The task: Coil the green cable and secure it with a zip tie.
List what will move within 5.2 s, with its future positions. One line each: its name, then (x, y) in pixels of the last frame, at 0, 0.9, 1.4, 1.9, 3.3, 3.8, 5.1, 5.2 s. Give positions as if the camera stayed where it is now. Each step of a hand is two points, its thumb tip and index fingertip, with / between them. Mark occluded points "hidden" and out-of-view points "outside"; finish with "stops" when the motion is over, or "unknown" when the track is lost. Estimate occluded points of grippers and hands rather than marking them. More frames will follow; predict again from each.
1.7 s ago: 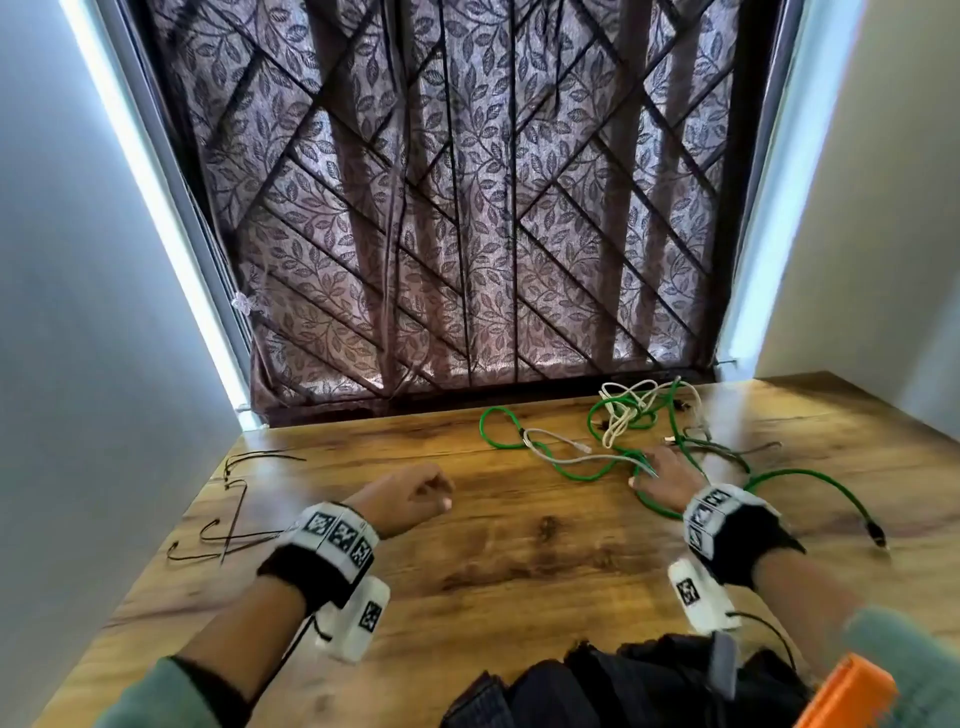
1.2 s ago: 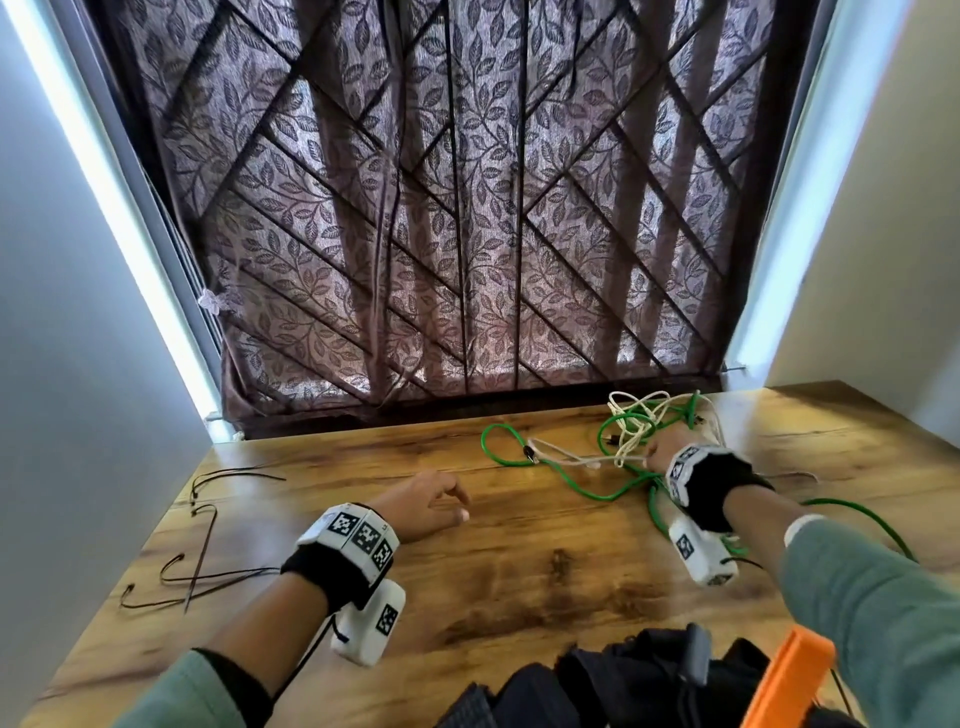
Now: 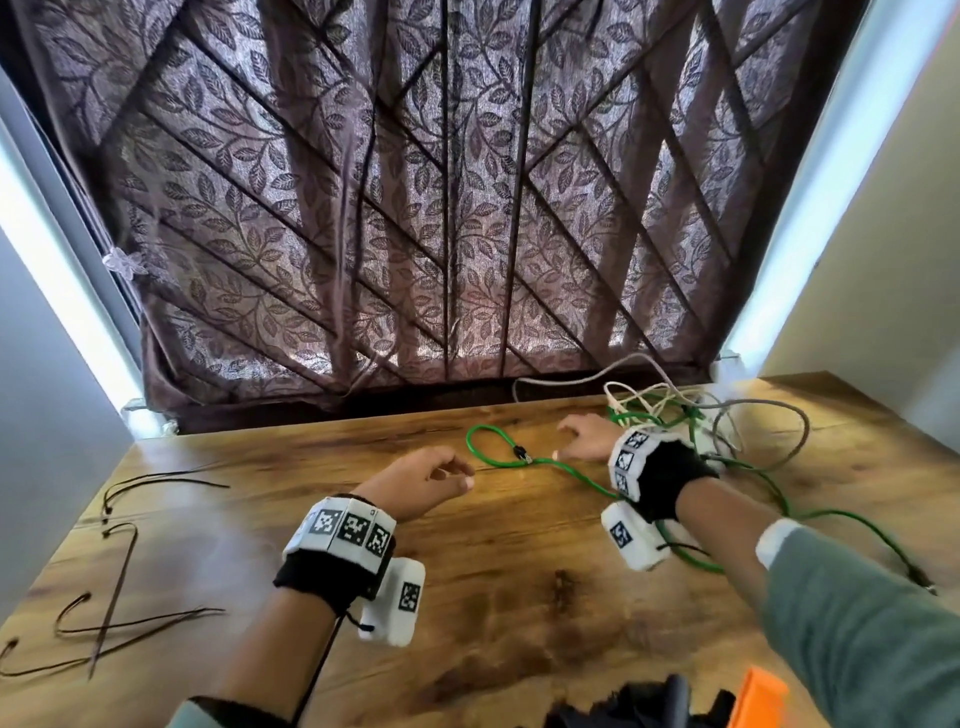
green cable: (578, 476) (552, 583) (525, 467) (491, 434) (472, 480) (416, 461) (450, 487) (464, 475)
left hand: (474, 484)/(474, 477) (532, 571)/(516, 510) (519, 500)/(541, 520) (441, 477)/(465, 473) (380, 513)/(350, 517) (348, 488)/(308, 477) (451, 497)/(446, 501) (465, 502)/(461, 498)
right hand: (552, 456)/(562, 428) (573, 527)/(560, 522) (561, 513)/(556, 448) (486, 533)/(516, 454) (547, 476)/(563, 467) (446, 440)/(464, 471) (503, 501)/(489, 526) (531, 456)/(525, 475)

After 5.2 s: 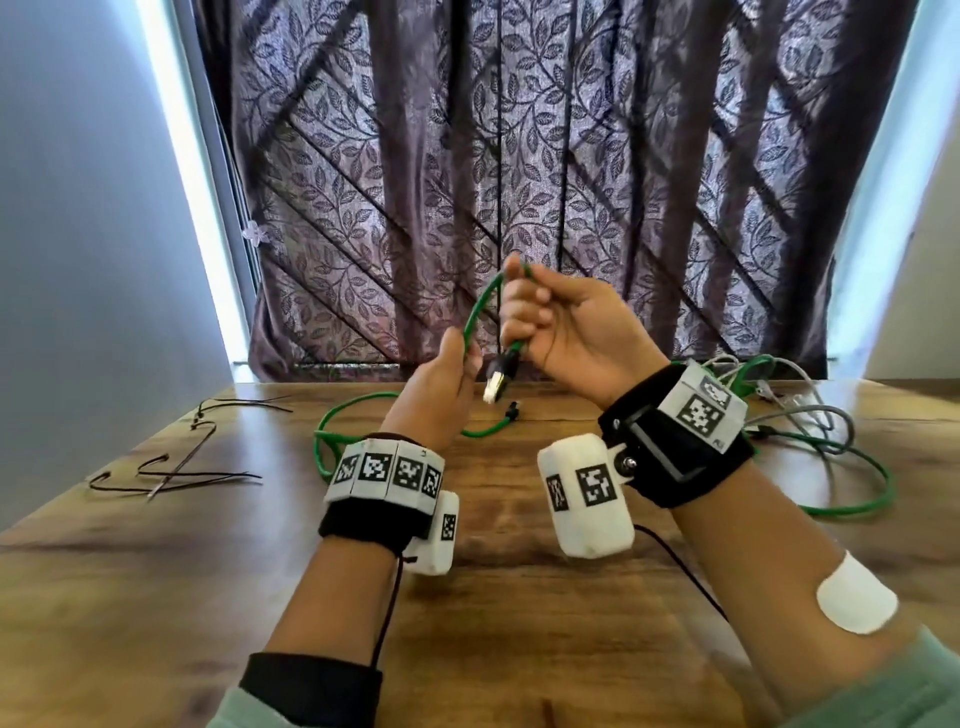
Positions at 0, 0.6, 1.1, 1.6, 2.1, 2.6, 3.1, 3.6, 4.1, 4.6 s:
green cable: (473, 323) (501, 374) (497, 348) (566, 354) (514, 360) (492, 367) (514, 378) (511, 361) (495, 392) (546, 307)
left hand: (474, 358)/(471, 355) (519, 374)/(484, 389) (502, 359)/(501, 364) (528, 423)/(526, 439) (578, 409)/(517, 451) (477, 360)/(462, 346) (495, 393)/(491, 380) (500, 439)/(528, 414) (484, 341)/(426, 377) (516, 370)/(521, 350)
right hand: (524, 268)/(510, 266) (518, 363)/(511, 378) (523, 290)/(509, 285) (547, 307)/(527, 300) (516, 352)/(500, 344) (518, 346)/(497, 359) (487, 337)/(471, 337) (496, 377)/(476, 367) (489, 349)/(478, 391) (562, 262)/(549, 268)

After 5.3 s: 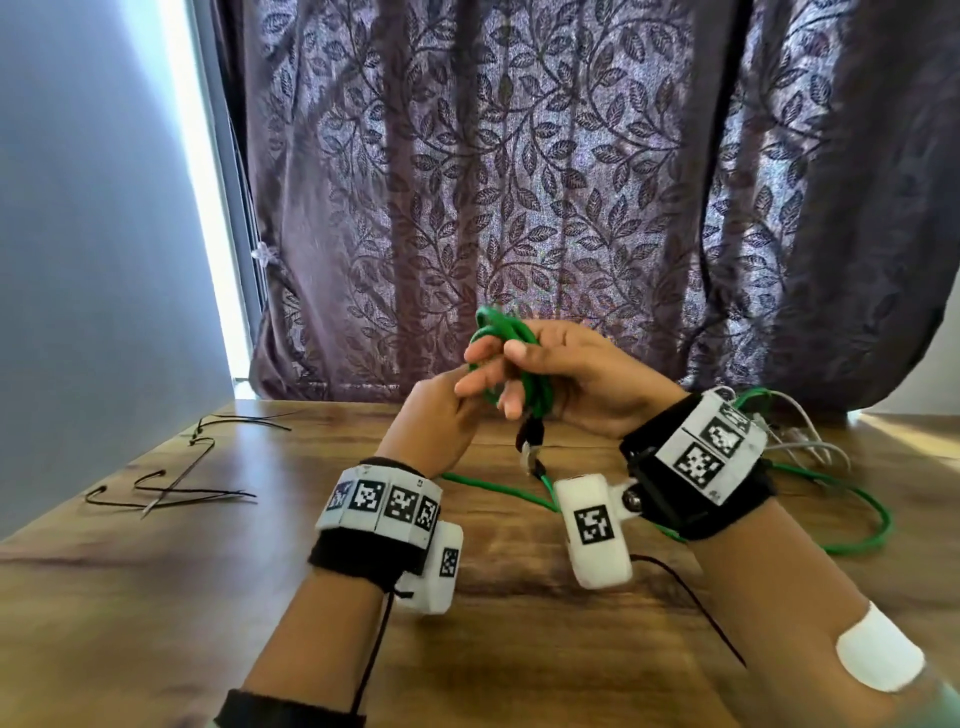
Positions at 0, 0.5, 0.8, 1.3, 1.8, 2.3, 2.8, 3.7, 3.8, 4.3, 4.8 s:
green cable: (513, 360) (525, 356) (526, 360) (506, 419) (490, 424) (542, 365) (581, 352) (543, 343) (525, 347) (512, 389) (526, 386)
left hand: (487, 386)/(497, 378) (493, 422)/(491, 430) (514, 430)/(509, 446) (523, 471)/(518, 460) (470, 419)/(460, 416) (487, 378)/(499, 375) (337, 331)/(326, 319) (524, 462)/(533, 445) (529, 458)/(531, 450) (498, 369)/(477, 404) (481, 389)/(487, 374)
right hand: (504, 349)/(471, 353) (502, 335)/(498, 334) (497, 342)/(489, 341) (486, 415)/(506, 424) (469, 410)/(496, 442) (552, 313)/(563, 335) (578, 312)/(584, 330) (522, 332)/(519, 326) (505, 354)/(503, 346) (499, 372)/(490, 385) (526, 343)/(523, 376)

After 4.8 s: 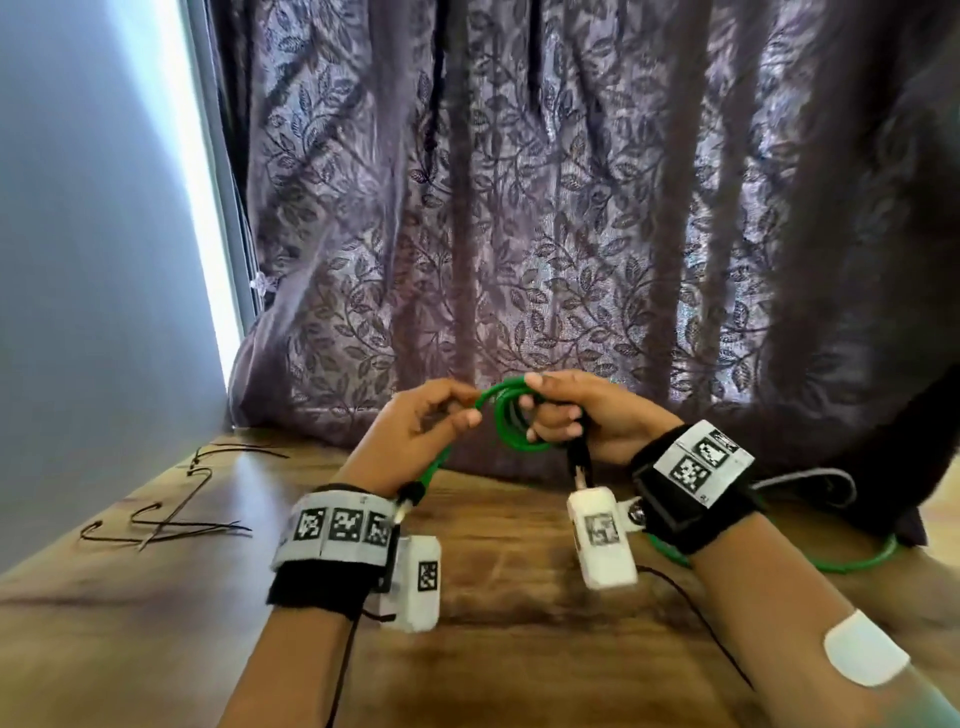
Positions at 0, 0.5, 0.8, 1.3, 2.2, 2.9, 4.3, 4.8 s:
green cable: (522, 413) (534, 397) (536, 393) (495, 388) (457, 378) (460, 448) (473, 462) (471, 450)
left hand: (478, 416)/(483, 401) (503, 416)/(508, 393) (541, 415)/(523, 418) (510, 410)/(482, 405) (469, 396)/(427, 366) (478, 421)/(471, 401) (463, 427)/(441, 333) (483, 444)/(480, 433)
right hand: (520, 370)/(519, 402) (537, 347)/(536, 371) (531, 351)/(539, 369) (493, 370)/(485, 370) (469, 375)/(450, 372) (452, 455)/(428, 373) (446, 406)/(442, 356) (456, 393)/(467, 399)

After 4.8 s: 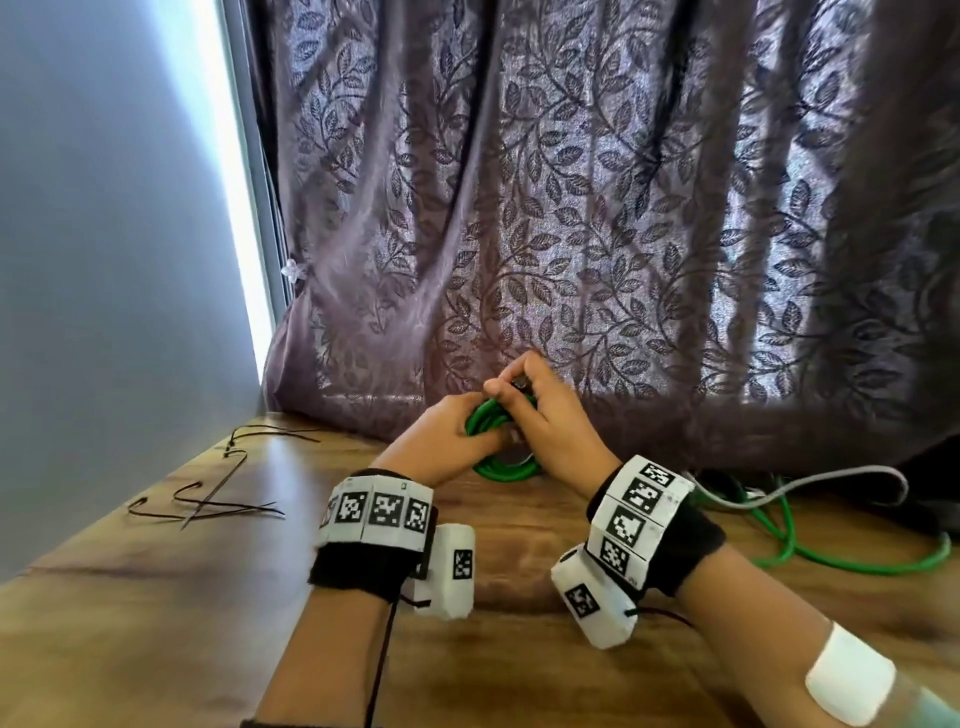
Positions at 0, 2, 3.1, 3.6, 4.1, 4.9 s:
green cable: (504, 438) (119, 400) (428, 398) (435, 400) (440, 420) (450, 446)
black zip tie: (219, 504) (209, 449) (465, 395) (469, 397) (444, 396) (424, 428)
left hand: (516, 433)/(511, 421) (96, 389)/(102, 389) (422, 394)/(424, 387) (419, 402)/(416, 384) (419, 405)/(418, 395) (436, 431)/(433, 424)
right hand: (490, 381)/(500, 387) (210, 438)/(203, 442) (445, 399)/(432, 395) (440, 386)/(432, 383) (428, 390)/(425, 384) (445, 444)/(452, 439)

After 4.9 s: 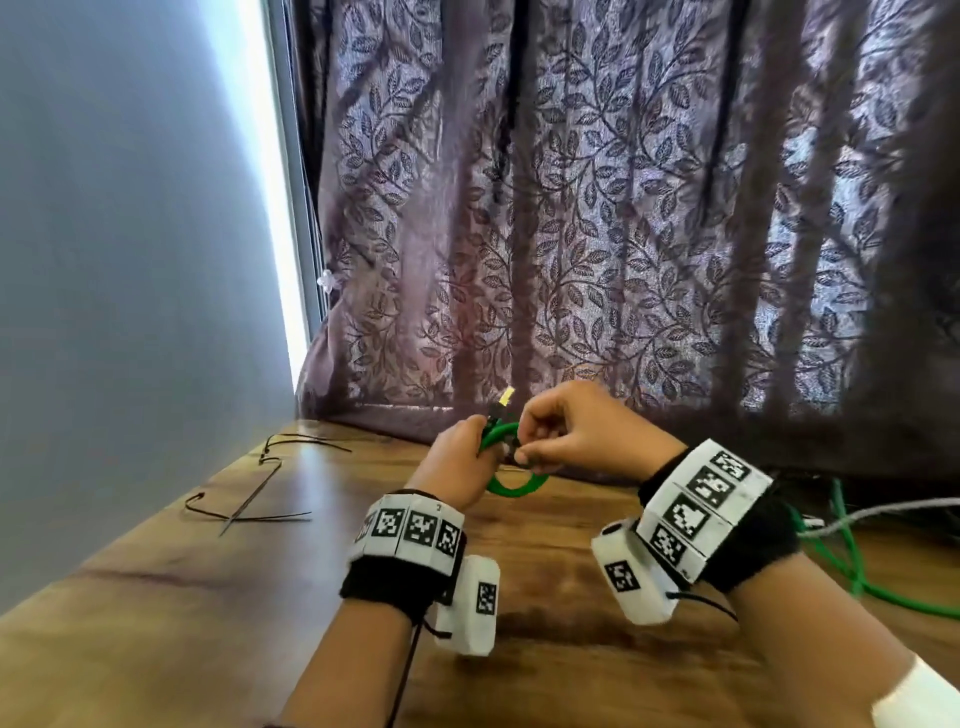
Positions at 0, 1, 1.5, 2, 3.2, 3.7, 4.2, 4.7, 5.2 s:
green cable: (513, 458) (555, 464) (585, 483) (583, 494) (547, 450) (537, 454) (554, 478) (553, 491) (548, 484)
black zip tie: (510, 440) (559, 404) (561, 432) (557, 438) (566, 360) (543, 391) (559, 403) (557, 422) (549, 420)
left hand: (499, 443)/(495, 436) (559, 439)/(547, 440) (590, 456)/(580, 478) (596, 473)/(590, 483) (535, 405)/(547, 398) (537, 408)/(543, 399) (557, 426)/(568, 428) (558, 432)/(569, 432) (553, 434)/(549, 431)
right hand: (517, 457)/(525, 452) (588, 347)/(589, 364) (568, 420)/(567, 420) (546, 392)/(541, 419) (534, 383)/(546, 386) (565, 352)/(533, 378) (568, 362)/(550, 374) (570, 399)/(558, 411) (554, 404)/(537, 400)

